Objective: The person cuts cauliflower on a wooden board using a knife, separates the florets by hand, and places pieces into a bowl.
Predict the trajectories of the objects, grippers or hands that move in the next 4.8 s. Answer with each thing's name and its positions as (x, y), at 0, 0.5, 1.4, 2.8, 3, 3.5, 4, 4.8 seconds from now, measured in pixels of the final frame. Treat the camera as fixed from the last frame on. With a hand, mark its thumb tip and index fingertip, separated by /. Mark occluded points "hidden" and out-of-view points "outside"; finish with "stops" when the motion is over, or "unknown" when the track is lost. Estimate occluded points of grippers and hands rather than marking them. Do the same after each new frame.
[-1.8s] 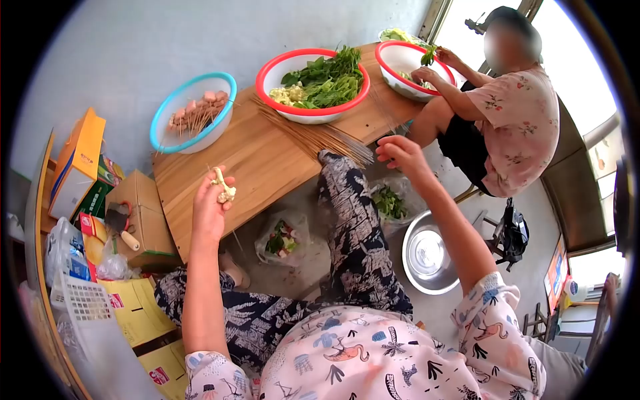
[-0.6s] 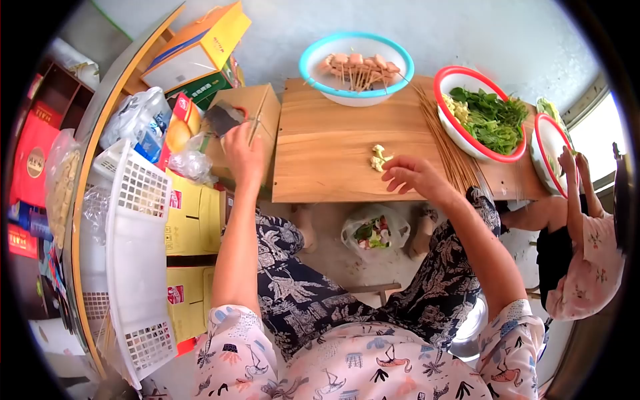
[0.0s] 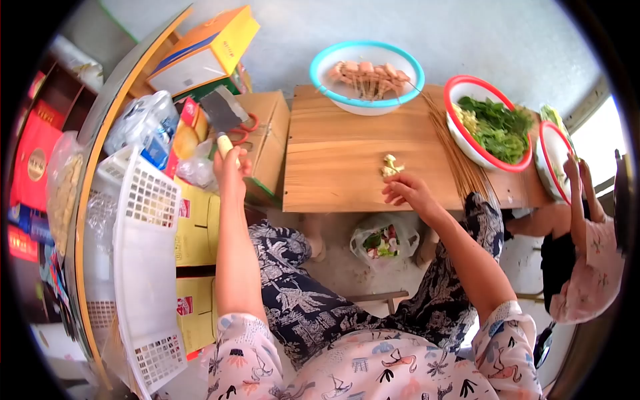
cleaver with wooden handle: (224, 120) (408, 170) (443, 193) (440, 193) (442, 191) (438, 168) (439, 174) (439, 174)
bamboo skewer: hidden hidden hidden (430, 215) (430, 215) (430, 215) (425, 196) hidden
small cauliflower floret: (389, 161) (389, 161) (391, 157) (394, 151) (391, 152) (382, 145) (388, 156) (355, 155)
left hand: (237, 147)/(233, 147) (389, 207)/(389, 180) (385, 165)/(392, 161) (395, 152)/(395, 148) (395, 152)/(394, 149) (381, 146)/(379, 145) (389, 157)/(387, 156) (357, 157)/(355, 153)
right hand: (392, 183)/(385, 183) (409, 187)/(409, 177) (447, 208)/(443, 210) (441, 211)/(439, 213) (441, 210)/(439, 213) (435, 197)/(436, 178) (406, 205)/(399, 209) (454, 177)/(457, 172)

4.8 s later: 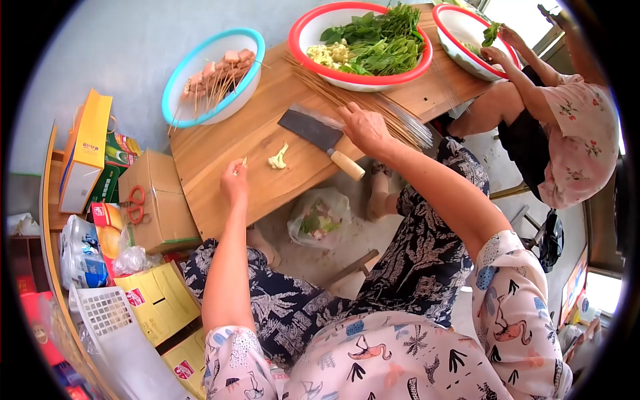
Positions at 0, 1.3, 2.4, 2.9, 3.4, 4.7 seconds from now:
cleaver with wooden handle: (320, 138) (307, 168) (302, 166) (301, 161) (295, 167) (315, 143)
small cauliflower floret: (243, 163) (284, 163) hidden (258, 194) hidden hidden
long-stemmed cauliflower floret: (278, 158) (278, 158) (278, 158) (243, 168) (273, 167) hidden
left hand: (243, 165)/(241, 162) (281, 182)/(283, 166) (273, 187)/(276, 173) (246, 174)/(242, 167) (271, 173)/(274, 165) (261, 171)/(257, 159)
right hand: (346, 126)/(346, 120) (334, 185)/(333, 178) (325, 183)/(327, 180) (326, 177)/(326, 174) (322, 185)/(322, 178) (330, 154)/(323, 144)

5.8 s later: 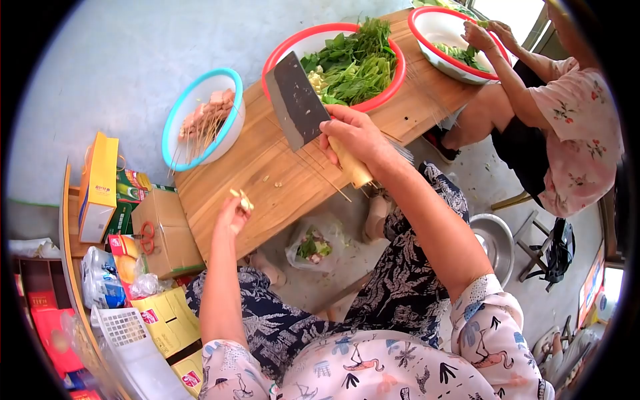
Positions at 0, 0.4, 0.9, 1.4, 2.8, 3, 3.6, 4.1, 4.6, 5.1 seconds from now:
cleaver with wooden handle: (310, 115) (342, 70) (353, 65) (355, 63) (361, 63) (356, 66) (280, 144) (282, 204) (273, 213) (276, 217)
red-rimmed basin of greens and cauliflower: (334, 70) (334, 70) (338, 76) (352, 92) stops
slender cauliflower floret: hidden hidden hidden hidden hidden (324, 96) (270, 168) (242, 212) (258, 211) (262, 211)
left hand: (239, 196)/(239, 194) (285, 88)/(274, 86) (311, 111)/(307, 104) (347, 145)/(334, 135) (331, 98)/(327, 93) (319, 96)/(316, 89) (234, 213)/(237, 205) (242, 219)/(236, 211) (261, 227)/(257, 217) (259, 225)/(261, 215)
right hand: (321, 126)/(311, 120) (359, 84)/(350, 78) (370, 78)/(360, 72) (372, 77)/(361, 72) (379, 76)/(367, 70) (374, 78)/(363, 72) (299, 152)/(290, 143) (297, 215)/(295, 210) (295, 226)/(291, 215) (303, 227)/(299, 219)

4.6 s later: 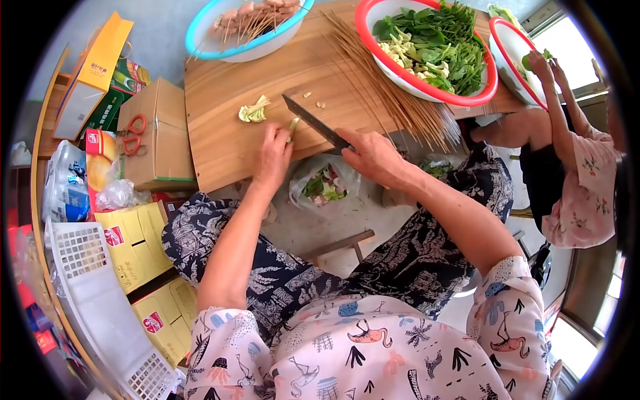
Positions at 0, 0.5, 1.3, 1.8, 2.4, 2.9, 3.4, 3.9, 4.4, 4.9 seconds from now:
cleaver with wooden handle: (325, 130) (326, 136) (318, 133) (335, 114) (335, 117) (332, 126) (327, 130) (315, 125) (335, 115) (338, 111)
slender cauliflower floret: (292, 127) (298, 128) (294, 128) hidden hidden (246, 128) stops
pale cauliflower floret: (246, 114) (246, 114) (246, 114) (246, 114) (253, 105) (298, 121) (295, 123) (296, 122) (274, 128) (253, 134)
pale cauliflower floret: (258, 110) (258, 110) (258, 110) (258, 110) (258, 110) (258, 110) (258, 110) (258, 110) (260, 104) (297, 116)
left hand: (289, 146)/(290, 133) (289, 143)/(296, 132) (288, 145)/(297, 130) (259, 142)/(259, 128) (252, 109)/(252, 102) (291, 135)/(293, 126) (290, 135)/(293, 126) (287, 136)/(290, 126) (263, 111)/(257, 102) (296, 124)/(295, 115)
right hand: (349, 152)/(344, 140) (355, 157)/(352, 147) (351, 155)/(348, 149) (356, 137)/(356, 132) (354, 138)/(355, 134) (356, 145)/(354, 139) (352, 151)/(353, 145) (344, 147)/(342, 143) (356, 137)/(358, 131) (359, 133)/(359, 128)

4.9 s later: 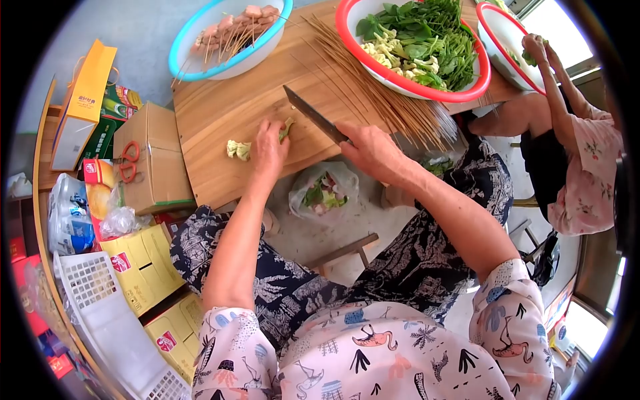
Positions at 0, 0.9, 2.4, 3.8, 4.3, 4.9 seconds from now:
cleaver with wooden handle: (324, 122) (307, 133) (432, 39) (482, 40) (474, 35) (337, 114)
handful of cauliflower florets: hidden hidden hidden (385, 56) (380, 26) (238, 133)
left hand: (285, 137)/(283, 128) (284, 143)/(283, 130) (306, 45)/(310, 40) (378, 59)/(389, 44) (385, 21)/(379, 9) (234, 124)/(231, 109)
right hand: (347, 143)/(348, 138) (337, 154)/(334, 149) (448, 65)/(435, 53) (487, 50)/(479, 41) (479, 48)/(473, 38) (356, 133)/(347, 125)

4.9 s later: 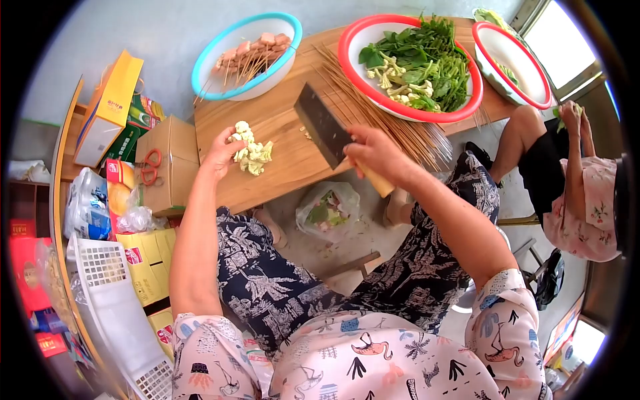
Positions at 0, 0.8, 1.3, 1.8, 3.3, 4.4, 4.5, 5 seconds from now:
cleaver with wooden handle: (333, 135) (328, 147) (328, 146) (327, 147) (323, 158) (323, 154) (324, 153) (329, 144)
cauliflower floret piece: hidden hidden hidden (240, 137) (299, 161) hidden hidden hidden
cauliflower floret piece: hidden hidden hidden hidden hidden (247, 144) (250, 141) (286, 139)
left hand: (247, 141)/(245, 128) (238, 149)/(237, 137) (230, 150)/(235, 136) (242, 141)/(240, 134) (298, 157)/(296, 149) (250, 148)/(246, 142) (256, 145)/(252, 139) (286, 139)/(281, 138)
right hand: (348, 151)/(342, 145) (340, 161)/(337, 156) (342, 162)/(340, 157) (343, 163)/(341, 158) (342, 177)/(341, 170) (338, 170)/(341, 166) (338, 170)/(341, 165) (345, 163)/(343, 151)

